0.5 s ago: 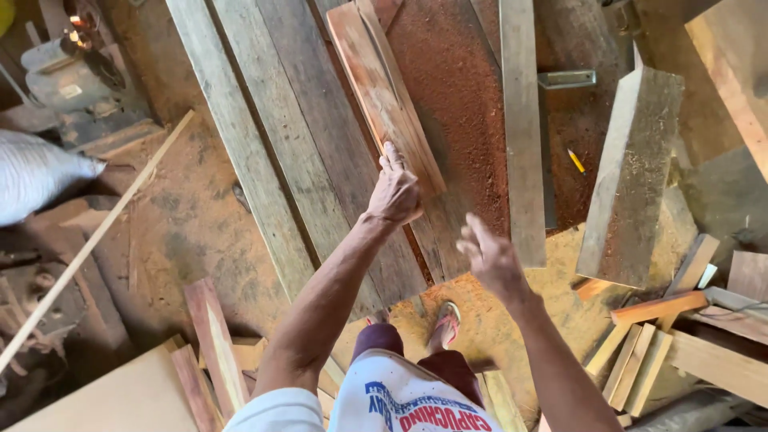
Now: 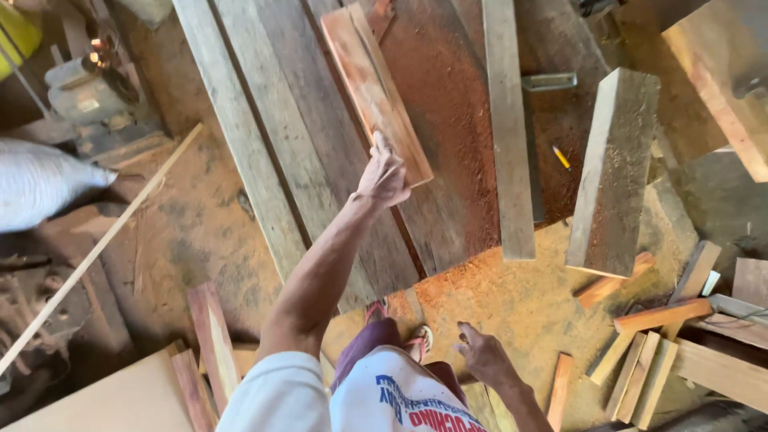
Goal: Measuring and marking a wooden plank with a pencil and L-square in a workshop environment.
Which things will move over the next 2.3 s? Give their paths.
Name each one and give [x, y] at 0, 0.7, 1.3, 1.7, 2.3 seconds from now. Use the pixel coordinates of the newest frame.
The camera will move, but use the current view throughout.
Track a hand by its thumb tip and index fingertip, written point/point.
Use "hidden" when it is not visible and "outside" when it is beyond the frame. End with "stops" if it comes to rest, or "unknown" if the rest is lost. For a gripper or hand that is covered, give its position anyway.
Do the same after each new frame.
reddish-brown wooden plank: [376, 98] [377, 89] [373, 81] [370, 70] [366, 62]
left hand: [396, 190]/[387, 170] [396, 168]/[383, 143] [393, 160]/[383, 138] [391, 156]/[381, 136] [387, 148]/[379, 129]
right hand: [456, 348]/[460, 327] [478, 359]/[477, 346] [476, 350]/[477, 340] stops

